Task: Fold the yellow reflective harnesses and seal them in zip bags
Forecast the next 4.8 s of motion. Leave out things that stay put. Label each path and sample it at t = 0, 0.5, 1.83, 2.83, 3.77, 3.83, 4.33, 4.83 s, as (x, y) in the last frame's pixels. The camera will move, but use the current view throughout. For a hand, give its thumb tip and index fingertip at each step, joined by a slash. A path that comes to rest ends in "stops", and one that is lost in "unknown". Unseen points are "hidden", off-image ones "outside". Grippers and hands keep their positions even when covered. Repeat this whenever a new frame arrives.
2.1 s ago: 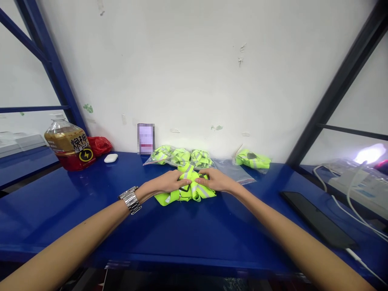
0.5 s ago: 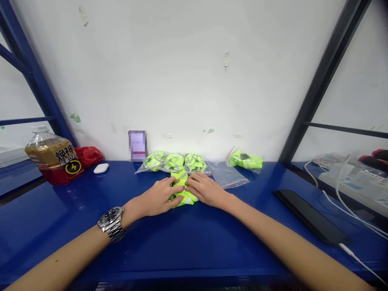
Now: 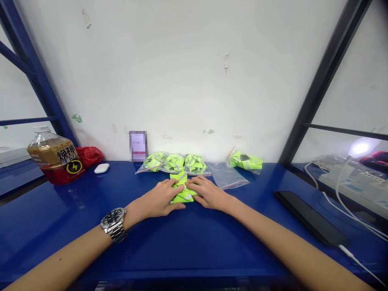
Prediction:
yellow reflective harness: (183, 189) (186, 189) (189, 191) (185, 186) (191, 180) (191, 181) (184, 179) (175, 162)
left hand: (184, 206)/(185, 192) (182, 196)/(182, 194) (189, 204)/(186, 176) (183, 196)/(186, 174) (191, 191)/(190, 172) (194, 193)/(191, 173) (191, 188)/(187, 177) (180, 155)/(177, 164)
right hand: (194, 195)/(185, 188) (190, 198)/(186, 187) (185, 185)/(189, 181) (183, 199)/(184, 169) (190, 185)/(193, 171) (189, 184)/(193, 172) (191, 173)/(188, 162) (178, 189)/(171, 182)

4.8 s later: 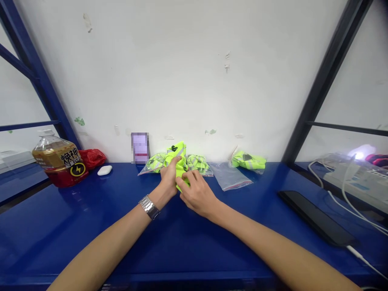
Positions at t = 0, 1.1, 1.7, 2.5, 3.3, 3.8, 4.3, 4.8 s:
yellow reflective harness: (178, 163) (201, 190) (201, 188) (200, 173) (204, 180) (201, 176) (200, 174) (204, 174)
left hand: (183, 156)/(180, 164) (205, 186)/(204, 186) (213, 192)/(205, 180) (197, 181)/(196, 165) (205, 184)/(202, 168) (206, 187)/(201, 172) (205, 184)/(201, 173) (205, 184)/(208, 176)
right hand: (181, 190)/(174, 183) (212, 172)/(203, 169) (213, 171)/(205, 170) (194, 174)/(198, 163) (204, 177)/(202, 171) (202, 178)/(200, 167) (199, 184)/(197, 173) (203, 184)/(201, 174)

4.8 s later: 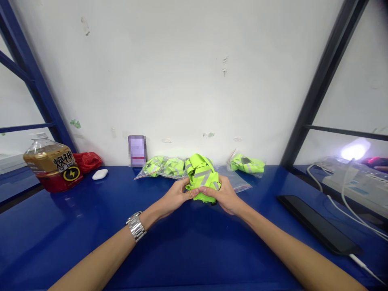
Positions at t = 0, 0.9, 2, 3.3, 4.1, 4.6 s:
yellow reflective harness: (202, 179) (193, 190) (193, 192) (198, 191) (241, 164) (245, 163)
left hand: (203, 189)/(206, 181) (190, 175)/(187, 178) (180, 170)/(179, 173) (200, 196)/(187, 184) (226, 190)/(223, 186) (232, 188)/(230, 188)
right hand: (201, 190)/(199, 178) (194, 207)/(200, 175) (193, 192)/(196, 175) (196, 204)/(204, 181) (240, 163)/(249, 158) (245, 162)/(255, 156)

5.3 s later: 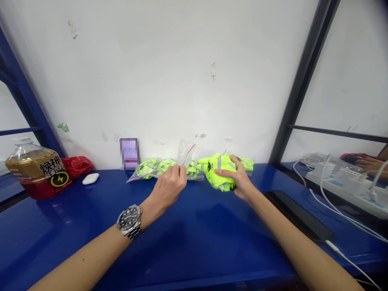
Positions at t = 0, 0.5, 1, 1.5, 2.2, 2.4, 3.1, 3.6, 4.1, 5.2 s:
yellow reflective harness: (219, 171) (215, 180) (212, 182) (206, 188) (202, 195) (203, 198) (201, 201) (202, 207) (196, 199) (196, 189)
clear zip bag: (186, 158) (176, 176) (162, 150) (162, 183) (156, 199) (160, 199) (162, 202) (166, 206) (159, 193) (175, 177)
left hand: (178, 172)/(180, 177) (179, 198)/(180, 201) (161, 177)/(168, 176) (179, 191)/(180, 195) (187, 215)/(185, 180) (188, 217)/(189, 175) (189, 216)/(186, 176) (192, 225)/(191, 203) (190, 206)/(194, 187) (193, 197)/(193, 206)
right hand: (217, 172)/(223, 160) (215, 180)/(217, 162) (212, 183)/(213, 163) (206, 188)/(208, 175) (201, 197)/(202, 182) (200, 203)/(200, 187) (193, 203)/(194, 196) (194, 206)/(199, 206) (189, 210)/(185, 194) (193, 197)/(189, 189)

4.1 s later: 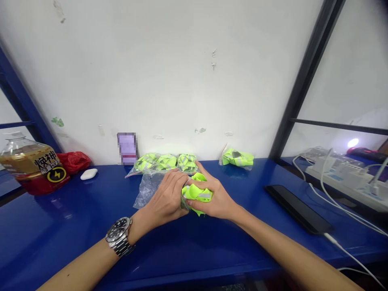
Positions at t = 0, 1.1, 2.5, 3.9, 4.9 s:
yellow reflective harness: (196, 193) (196, 184) (193, 199) (193, 204) (190, 201)
clear zip bag: (156, 188) (172, 171) (164, 191) (173, 195) (180, 196)
left hand: (190, 201)/(194, 181) (193, 192)/(193, 200) (190, 210)/(199, 180) (183, 218)/(193, 185) (191, 209)/(195, 183)
right hand: (189, 205)/(185, 188) (193, 191)/(189, 183) (187, 196)/(187, 192) (202, 217)/(184, 199) (193, 205)/(189, 196)

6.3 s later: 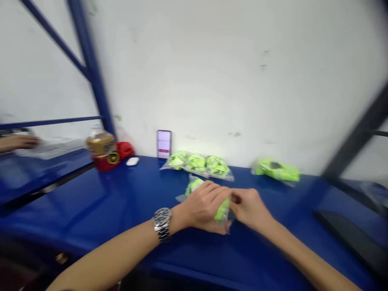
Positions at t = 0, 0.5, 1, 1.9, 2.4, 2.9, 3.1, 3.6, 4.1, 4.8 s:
yellow reflective harness: (211, 201) (217, 195) (219, 174) (238, 198) (236, 204) (225, 207) (231, 206) (226, 187) (226, 189) (230, 178)
clear zip bag: (209, 201) (216, 196) (218, 174) (239, 199) (238, 205) (227, 208) (232, 206) (226, 186) (226, 188) (230, 178)
left hand: (233, 228)/(235, 194) (233, 210)/(239, 179) (232, 192)/(217, 155) (243, 234)/(245, 175) (236, 227)/(235, 182) (246, 225)/(243, 201) (238, 224)/(239, 194) (226, 195)/(225, 166) (212, 172)/(209, 173) (211, 163)/(208, 164)
right hand: (229, 201)/(233, 208) (232, 195)/(233, 198) (231, 207)/(226, 186) (250, 174)/(238, 176) (233, 203)/(223, 181) (227, 194)/(226, 189) (229, 196)/(225, 185) (252, 180)/(244, 181) (254, 195)/(252, 196) (255, 169)/(256, 171)

